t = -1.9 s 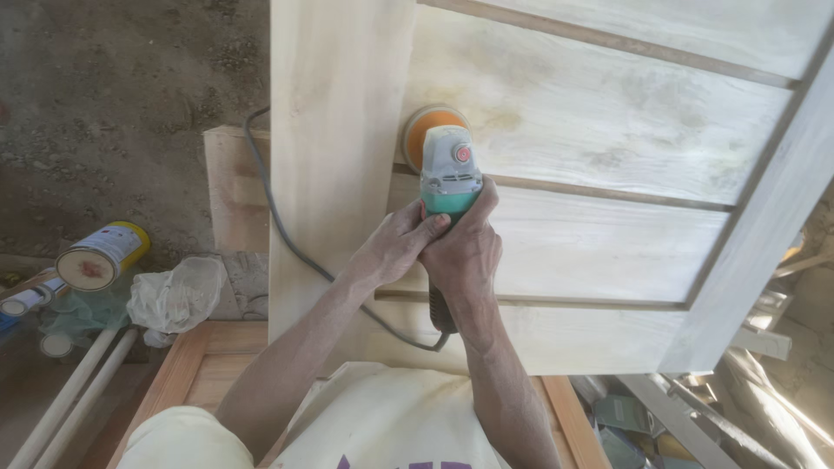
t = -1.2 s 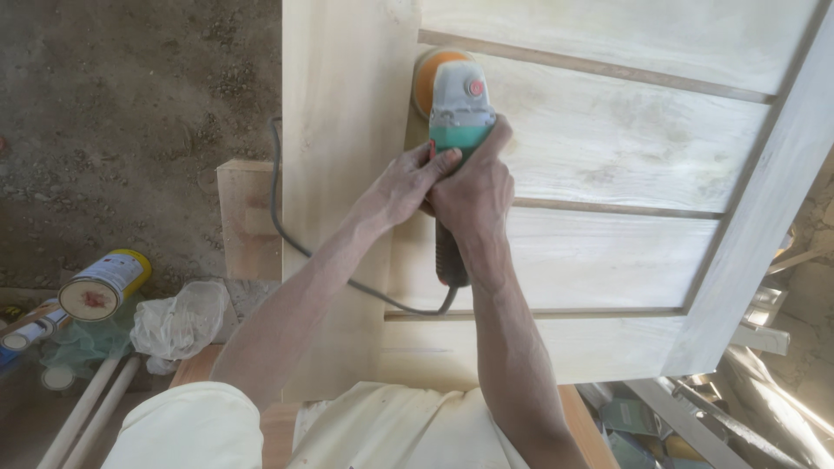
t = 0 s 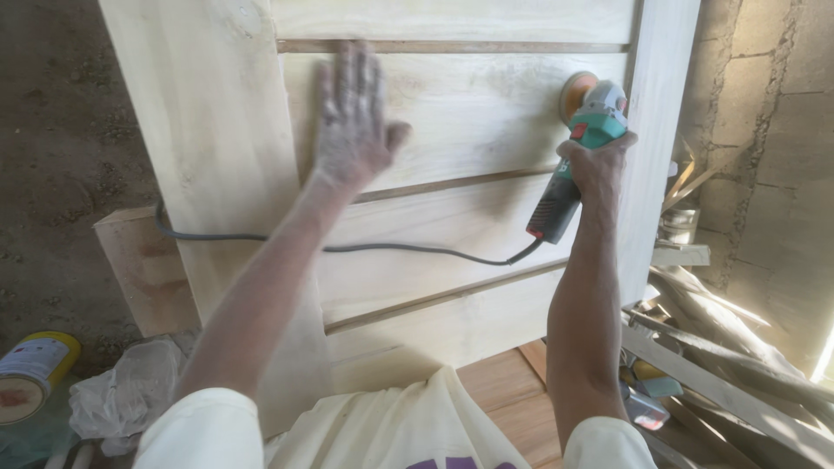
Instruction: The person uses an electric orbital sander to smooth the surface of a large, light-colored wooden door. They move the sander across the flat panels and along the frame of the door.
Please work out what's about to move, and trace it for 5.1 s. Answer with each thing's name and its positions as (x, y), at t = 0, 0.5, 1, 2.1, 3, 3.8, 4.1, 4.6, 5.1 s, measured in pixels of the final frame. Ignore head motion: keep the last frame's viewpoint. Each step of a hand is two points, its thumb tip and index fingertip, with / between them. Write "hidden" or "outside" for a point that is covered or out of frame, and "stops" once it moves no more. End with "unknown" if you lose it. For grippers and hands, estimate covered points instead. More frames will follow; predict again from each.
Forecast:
green corded electric sander: (582, 146) (434, 157) (427, 177) (517, 169) (438, 349) (272, 387) (275, 335) (285, 304) (269, 88)
left hand: (412, 119)/(378, 58) (433, 177)/(432, 175) (432, 191)/(432, 189) (471, 213)/(439, 166) (84, 370)/(106, 363) outside outside outside outside
right hand: (566, 152)/(627, 133) (412, 173)/(462, 143) (408, 196)/(460, 154) (498, 186)/(545, 157) (445, 362)/(437, 321) (283, 415)/(304, 356) (285, 343)/(323, 313) (307, 305)/(332, 303) (282, 55)/(315, 80)

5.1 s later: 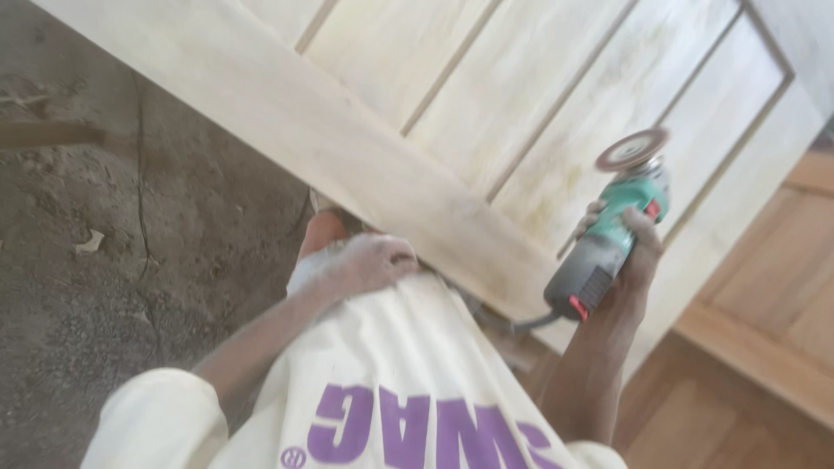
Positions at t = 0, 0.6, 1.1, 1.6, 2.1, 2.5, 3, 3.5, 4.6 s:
green corded electric sander: (616, 228) (562, 120) (500, 133) (525, 60) (484, 99) (473, 102) (470, 112) (528, 168) (541, 154)
left hand: (414, 272)/(410, 268) (561, 118)/(549, 128) (517, 127)/(502, 142) (543, 64)/(530, 76) (498, 100)/(481, 106) (488, 91)/(472, 96) (484, 109)/(469, 118) (544, 168)/(516, 173) (561, 152)/(537, 149)
right hand: (630, 216)/(614, 198) (535, 155)/(590, 87) (489, 164)/(522, 93) (500, 70)/(545, 16) (475, 117)/(504, 57) (466, 121)/(488, 52) (460, 128)/(487, 63) (511, 175)/(547, 129) (533, 168)/(566, 117)

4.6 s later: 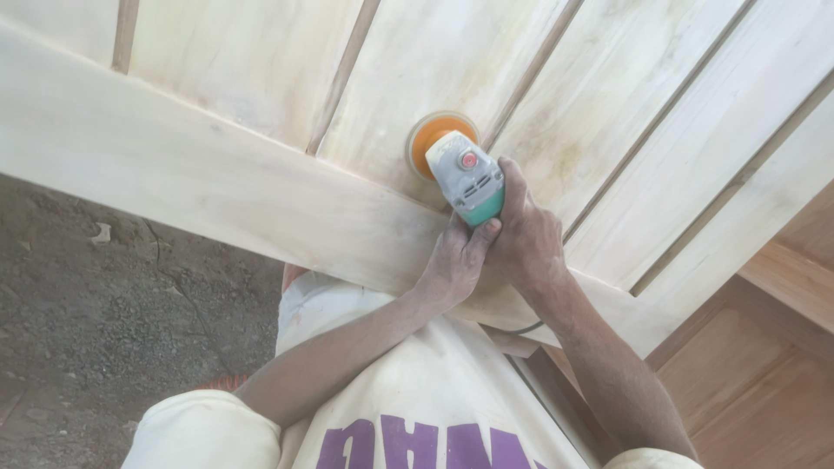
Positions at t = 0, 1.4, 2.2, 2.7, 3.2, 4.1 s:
green corded electric sander: (483, 207) outside outside outside outside outside
left hand: (499, 222)/(485, 189) outside outside outside outside outside
right hand: (477, 221)/(513, 159) outside outside outside outside outside

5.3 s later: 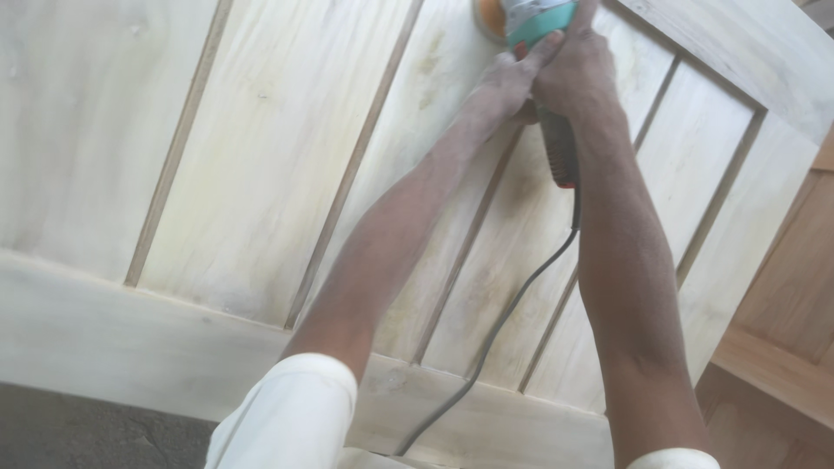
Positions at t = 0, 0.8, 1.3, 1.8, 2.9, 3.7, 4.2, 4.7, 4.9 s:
green corded electric sander: (545, 36) (464, 259) (508, 180) (523, 133) (431, 288) (433, 209) (488, 69) (514, 117) (442, 157)
left hand: (558, 37)/(534, 66) (476, 273)/(470, 257) (521, 195)/(514, 204) (536, 141)/(518, 161) (432, 314)/(432, 302) (442, 226)/(440, 231) (504, 107)/(494, 78) (492, 92)/(488, 89) (445, 172)/(447, 186)
right hand: (521, 54)/outside (465, 276)/(492, 218) (492, 198)/(532, 150) (500, 151)/(546, 115) (414, 311)/(449, 260) (418, 225)/(449, 173) (466, 87)/(513, 45) unknown

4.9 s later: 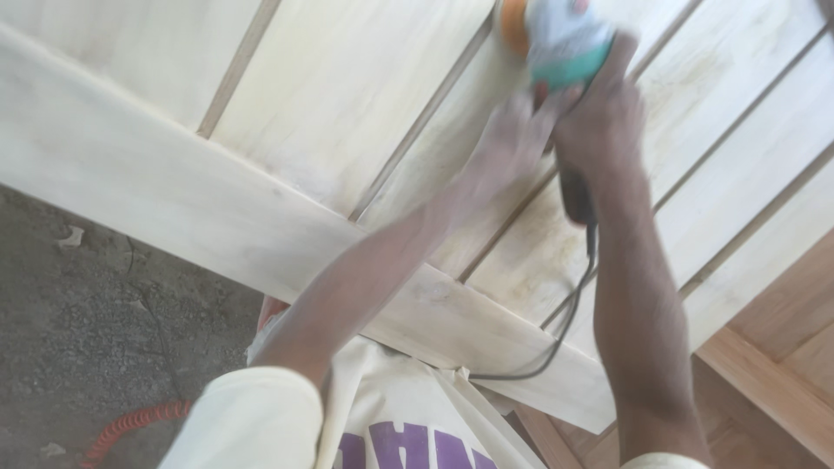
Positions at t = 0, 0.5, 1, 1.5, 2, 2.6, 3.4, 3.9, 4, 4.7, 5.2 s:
green corded electric sander: (571, 73) (441, 254) (453, 272) (563, 139) outside outside (439, 239) (420, 274) (429, 277) (506, 281) (477, 249)
left hand: (575, 90)/(552, 111) (447, 269)/(444, 255) (463, 283)/(460, 274) (567, 159)/(545, 166) outside outside (436, 260)/(433, 245) (418, 289)/(419, 271) (427, 296)/(425, 278) (500, 298)/(489, 280) (476, 271)/(465, 261)
right hand: (558, 86)/(615, 34) (445, 271)/(471, 210) (458, 291)/(481, 229) (538, 155)/(603, 110) outside outside (427, 257)/(468, 203) (413, 290)/(449, 236) (421, 296)/(459, 244) (483, 284)/(540, 254) (463, 265)/(514, 226)

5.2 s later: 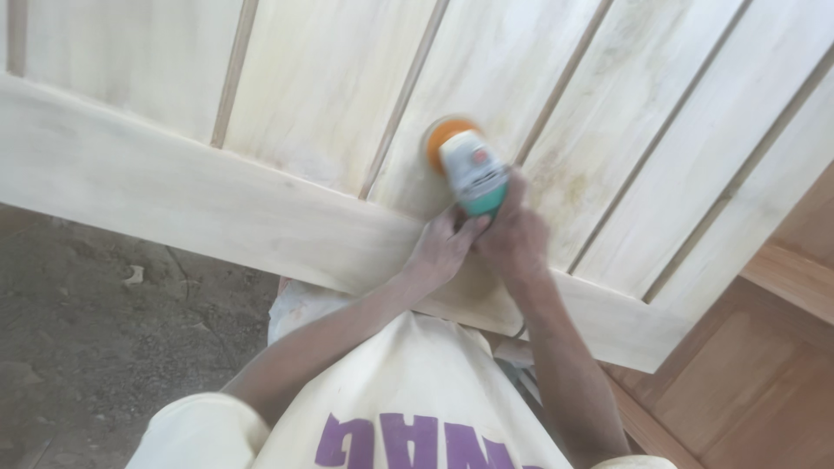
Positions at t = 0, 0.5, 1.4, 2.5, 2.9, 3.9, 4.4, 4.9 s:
green corded electric sander: (485, 199) (442, 224) (248, 169) (295, 116) (296, 96) outside outside outside
left hand: (486, 218)/(477, 215) (446, 245)/(438, 229) (245, 196)/(267, 181) (299, 136)/(312, 134) (302, 106)/(321, 97) outside outside outside
right hand: (474, 216)/(516, 170) (422, 240)/(467, 191) (253, 195)/(275, 131) (284, 140)/(308, 67) (300, 110)/(316, 31) outside outside outside

